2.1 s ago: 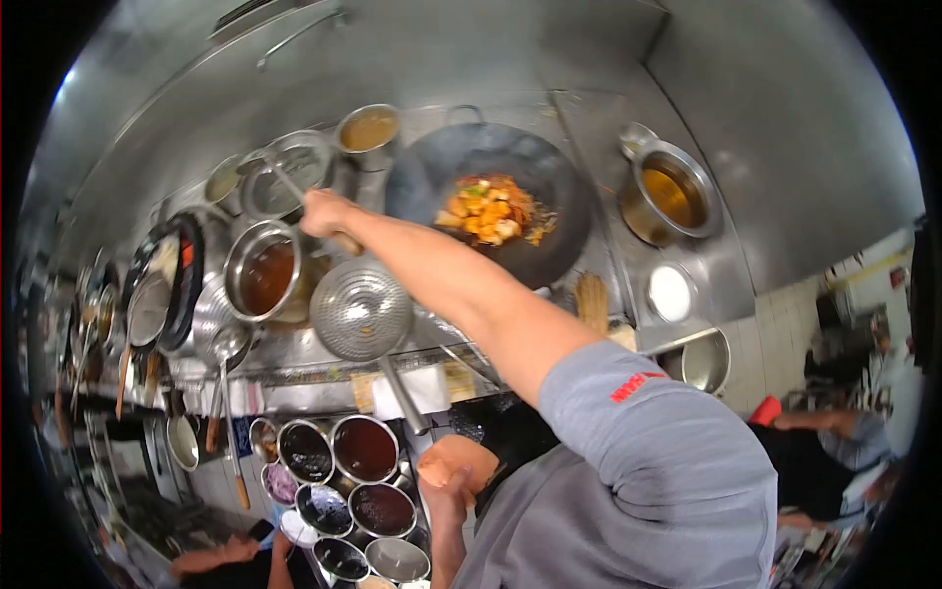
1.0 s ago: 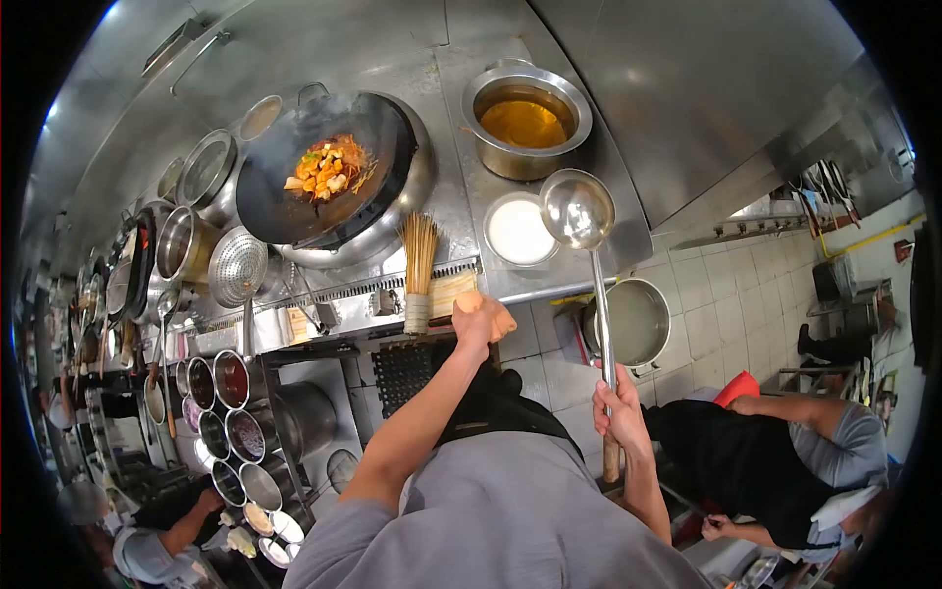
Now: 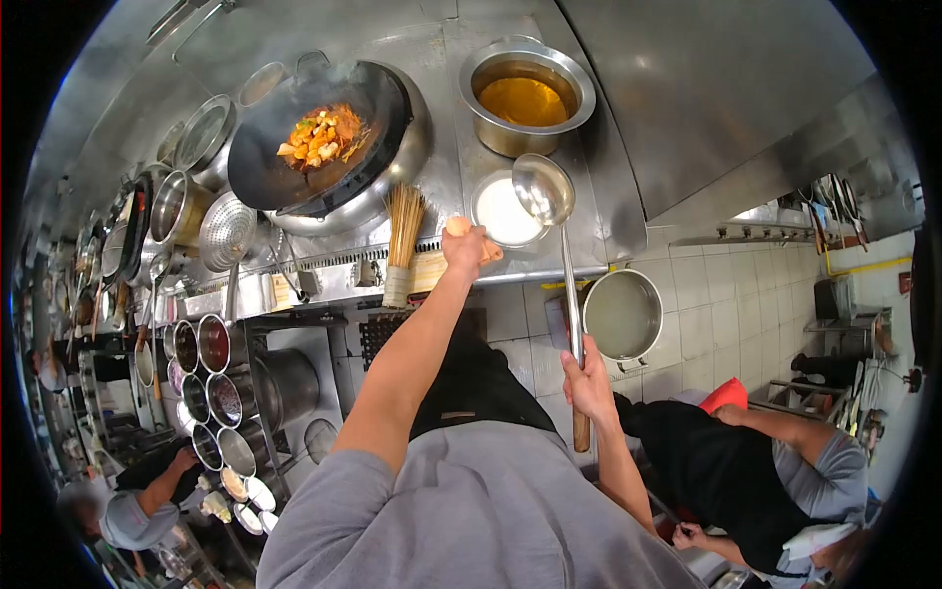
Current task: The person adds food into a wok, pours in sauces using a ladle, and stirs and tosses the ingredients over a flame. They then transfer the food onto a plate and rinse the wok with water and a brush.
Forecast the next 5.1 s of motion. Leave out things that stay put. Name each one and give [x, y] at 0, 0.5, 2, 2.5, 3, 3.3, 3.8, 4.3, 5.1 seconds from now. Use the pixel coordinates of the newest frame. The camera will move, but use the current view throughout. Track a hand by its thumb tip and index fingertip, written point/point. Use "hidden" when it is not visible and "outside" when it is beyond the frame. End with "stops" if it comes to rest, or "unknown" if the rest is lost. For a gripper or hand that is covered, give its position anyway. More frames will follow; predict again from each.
steel ladle with wooden handle: [567, 250] [546, 253] [557, 252] [548, 257] [558, 258] [559, 248] [554, 264] [561, 262] [530, 259]
folded orange cloth: [473, 239] [474, 240] [474, 232] [481, 240] [476, 238] [476, 240] [480, 242] [448, 282] [284, 382]
left hand: [484, 226]/[466, 220] [486, 226]/[467, 220] [485, 225]/[468, 218] [490, 228]/[471, 220] [487, 227]/[470, 219] [488, 229]/[470, 221] [493, 230]/[474, 223] [456, 272]/[449, 263] [270, 387]/[291, 352]
right hand: [565, 352]/[570, 338] [564, 348]/[571, 327] [584, 361]/[589, 335] [563, 350]/[567, 332] [571, 358]/[570, 339] [570, 345]/[576, 321] [560, 352]/[560, 333] [565, 356]/[563, 334] [543, 355]/[535, 335]

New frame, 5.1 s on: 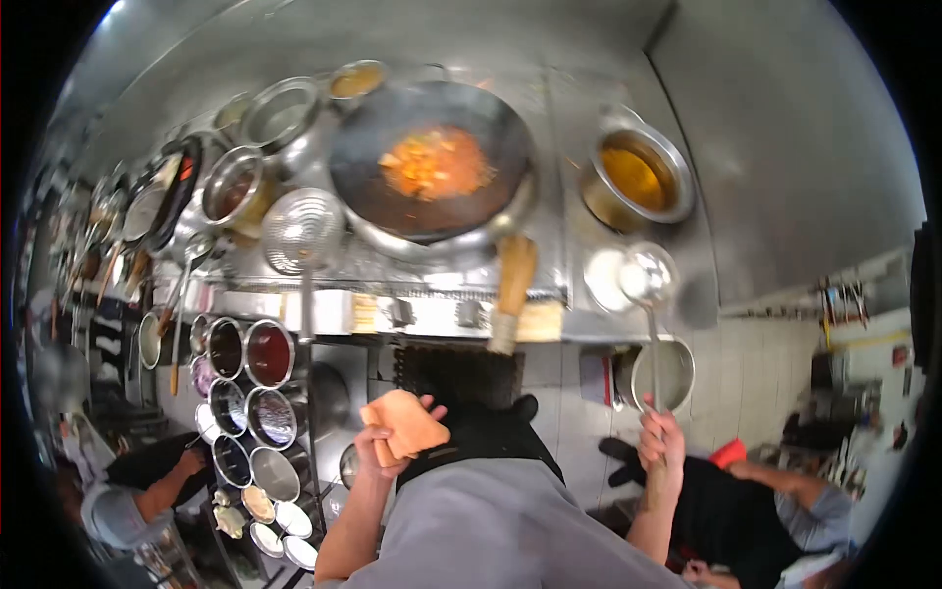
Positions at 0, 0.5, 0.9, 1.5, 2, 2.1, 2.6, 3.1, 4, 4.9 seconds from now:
steel ladle with wooden handle: [653, 333] [494, 122] [308, 56] [281, 66] [365, 90] [385, 99] [467, 136] [489, 142] [484, 153] [489, 173]
folded orange cloth: [403, 424] [314, 436] [309, 499] [306, 450] [333, 330] [357, 311] [406, 244] [420, 244] [434, 247] [431, 252]
left hand: [389, 429]/[410, 391] [306, 439]/[315, 410] [302, 505]/[305, 489] [297, 462]/[302, 436] [323, 334]/[332, 309] [348, 308]/[359, 288] [401, 230]/[415, 222] [418, 228]/[430, 227] [436, 228]/[436, 230] [428, 232]/[436, 235]
right hand: [655, 411]/[648, 395] [547, 184]/[517, 173] [321, 57]/[311, 65] [292, 52]/[280, 65] [403, 87]/[379, 99] [431, 98]/[406, 106] [506, 155]/[482, 158] [529, 168]/[508, 169] [520, 191]/[502, 191] [561, 202]/[554, 180]

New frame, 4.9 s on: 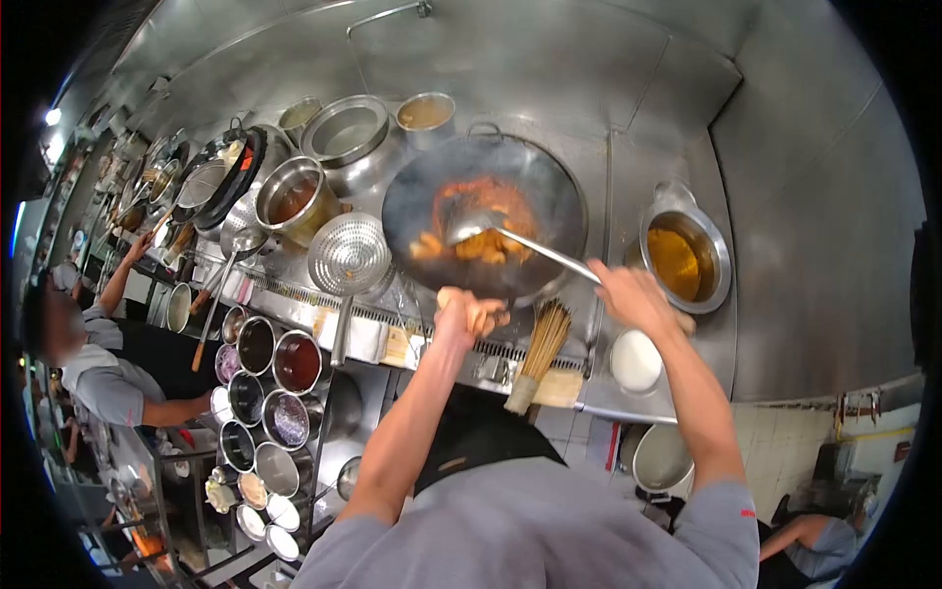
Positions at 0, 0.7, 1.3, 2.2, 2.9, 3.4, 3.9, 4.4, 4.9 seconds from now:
black wok: [483, 219] [480, 235] [475, 245] [482, 232] [465, 298] [472, 298] [480, 249] [486, 218] [484, 219]
steel ladle with wooden handle: [537, 249] [547, 296] [539, 300] [521, 266] [546, 344] [548, 348] [548, 307] [518, 235] [540, 286]
folded orange cloth: [469, 308] [461, 323] [452, 346] [449, 320] [439, 413] [442, 406] [445, 347] [461, 297] [461, 301]
orange stir-fried food pieces: [480, 233] [485, 230] [478, 224] [480, 258] [474, 242] [479, 251] [473, 255] [477, 222] [489, 230]
left hand: [470, 289]/[477, 292] [457, 299]/[480, 306] [452, 331]/[466, 350] [451, 305]/[461, 310] [436, 378]/[456, 404] [437, 367]/[455, 393] [445, 325]/[462, 344] [468, 280]/[466, 281] [465, 283]/[470, 289]
right hand: [598, 288]/[596, 265] [614, 354]/[617, 337] [596, 372]/[600, 353] [585, 317]/[580, 283] [610, 403]/[610, 382] [612, 408]/[614, 388] [595, 396]/[600, 366] [552, 285]/[555, 265] [618, 343]/[622, 326]

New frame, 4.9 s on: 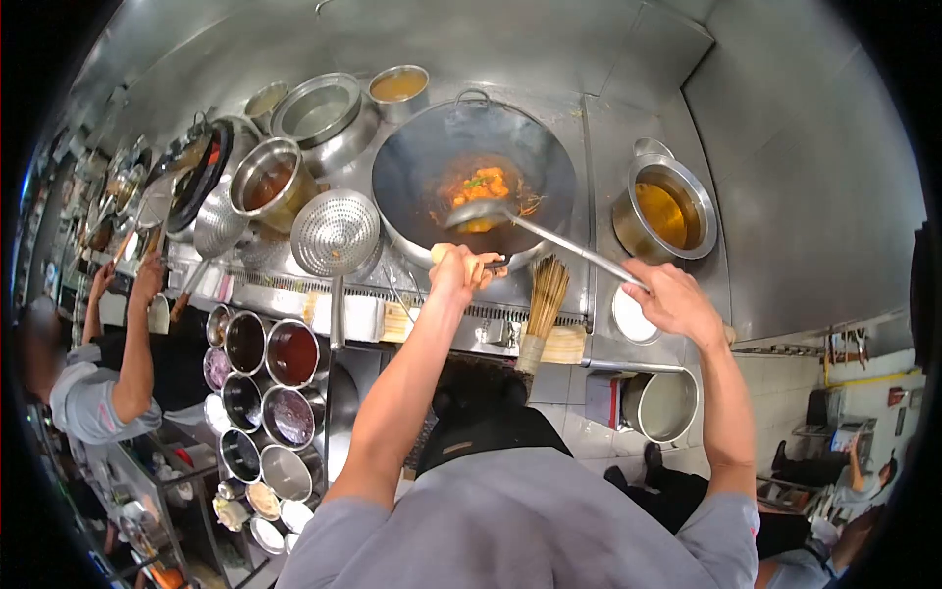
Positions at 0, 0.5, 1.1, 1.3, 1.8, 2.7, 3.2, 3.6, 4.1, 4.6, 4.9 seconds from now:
black wok: [473, 183] [473, 224] [472, 194] [474, 192] [478, 183] [464, 187] [467, 188] [474, 217] [478, 246] [480, 246] [481, 228]
steel ladle with wooden handle: [552, 236] [553, 268] [553, 241] [551, 254] [698, 250] [589, 143] [552, 202] [555, 252] [566, 259] [562, 274] [559, 247]
folded orange cloth: [462, 264] [461, 321] [455, 286] [450, 288] [444, 271] [452, 265] [458, 265] [462, 329] [466, 366] [461, 357] [467, 344]
orange stir-fried food pieces: [483, 190] [479, 196] [461, 209] [466, 208] [471, 200] [460, 201] [462, 200] [480, 193] [487, 183] [474, 201] [479, 183]
left hand: [464, 245]/[470, 251] [449, 290]/[470, 319] [458, 270]/[466, 280] [459, 272]/[469, 278] [450, 253]/[456, 265] [454, 245]/[458, 255] [457, 249]/[463, 255] [458, 303]/[477, 314] [448, 322]/[479, 351] [442, 320]/[466, 348] [449, 307]/[482, 327]
right hand: [636, 283]/[636, 268] [624, 311]/[626, 305] [568, 331]/[580, 332] [561, 335]/[574, 337] [685, 317]/[692, 311] [620, 240]/[623, 232] [630, 295]/[633, 280] [616, 312]/[625, 305] [629, 309]/[634, 303] [636, 325]/[638, 315] [621, 299]/[624, 290]

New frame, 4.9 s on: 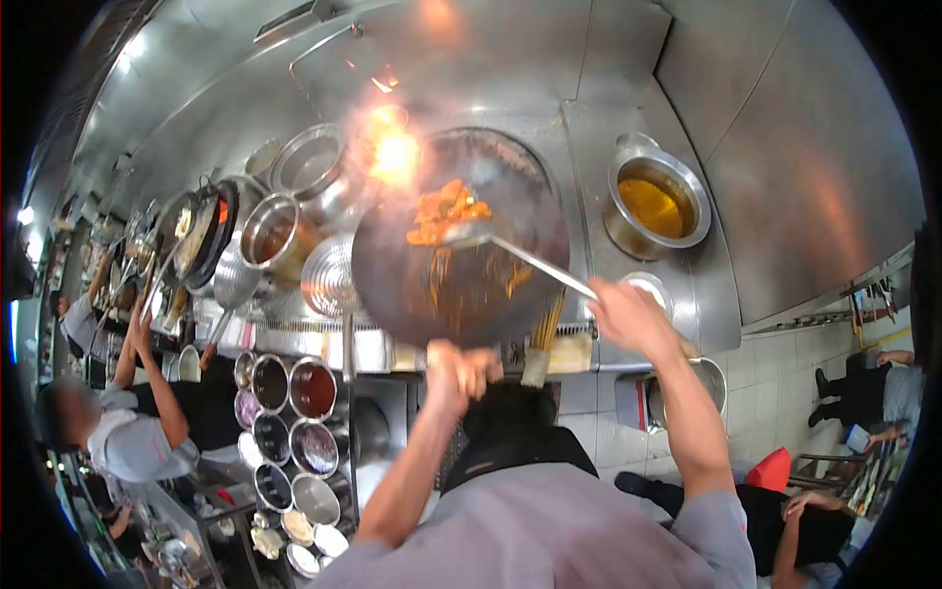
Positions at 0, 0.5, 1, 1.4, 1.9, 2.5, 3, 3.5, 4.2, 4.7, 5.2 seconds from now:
black wok: [459, 253] [453, 238] [452, 221] [447, 226] [442, 256] [442, 239] [429, 238] [431, 250] [498, 345] [490, 479] outside
steel ladle with wooden handle: [530, 259] [524, 258] [522, 219] [511, 225] [519, 289] [502, 286] [516, 265] [485, 251] [605, 342] [560, 393] [456, 501]
folded orange cloth: [461, 364] [445, 350] [437, 305] [435, 306] [421, 349] [414, 334] [409, 327] [413, 334] [521, 457] [520, 557] outside
orange stir-fried food pieces: [446, 212] [448, 195] [453, 229] [453, 246] [446, 228] [430, 236] [426, 238] [431, 260] [491, 307] [474, 466] [483, 585]
left hand: [440, 331]/[472, 346] [435, 311]/[461, 318] [438, 288]/[453, 297] [436, 291]/[442, 301] [410, 317]/[423, 345] [417, 314]/[420, 328] [411, 307]/[419, 315] [413, 310]/[427, 321] [490, 429]/[528, 442] [523, 552]/[513, 543] outside
right hand: [599, 301]/[603, 291] [596, 305]/[602, 295] [564, 281]/[568, 274] [583, 283]/[594, 277] [595, 334]/[603, 328] [564, 361]/[568, 351] [558, 355]/[568, 339] [556, 289]/[561, 281] [700, 380]/[699, 361] [645, 424]/[640, 402] [557, 472]/[536, 459]

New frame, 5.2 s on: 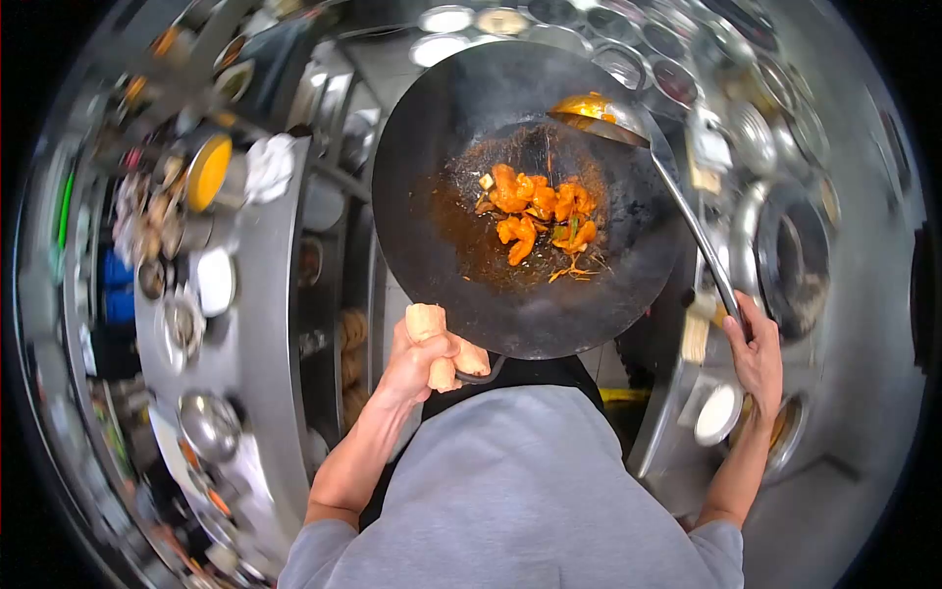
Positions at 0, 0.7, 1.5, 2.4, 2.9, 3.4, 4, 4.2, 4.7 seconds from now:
black wok: [527, 199] [309, 353] [274, 400] [318, 425] [306, 415] [299, 403] [339, 419] [334, 418] [325, 407]
steel ladle with wooden handle: [680, 202] [438, 221] [264, 274] [355, 421] [324, 398] [184, 241] [234, 242] [225, 241] [217, 229]
folded orange cloth: [442, 346] [404, 457] [392, 434] [419, 435] [418, 440] [428, 417] [472, 421] [467, 420] [453, 405]
orange stir-fried food pieces: [539, 211] [352, 332] [301, 361] [337, 471] [299, 462] [159, 288] [210, 284] stops
left hand: [452, 339]/[445, 326] [396, 451]/[383, 440] [376, 428]/[378, 416] [401, 430]/[402, 432] [402, 436]/[408, 428] [414, 417]/[416, 404] [460, 423]/[459, 420] [454, 421]/[454, 419] [441, 410]/[439, 393]
right hand: [726, 317]/[732, 296] [547, 268]/[564, 265] [325, 214]/[330, 197] [389, 354]/[421, 359] [355, 316]/[383, 327] [233, 202]/[246, 205] [278, 221]/[281, 209] [275, 216]/[278, 204] [264, 205]/[275, 201]

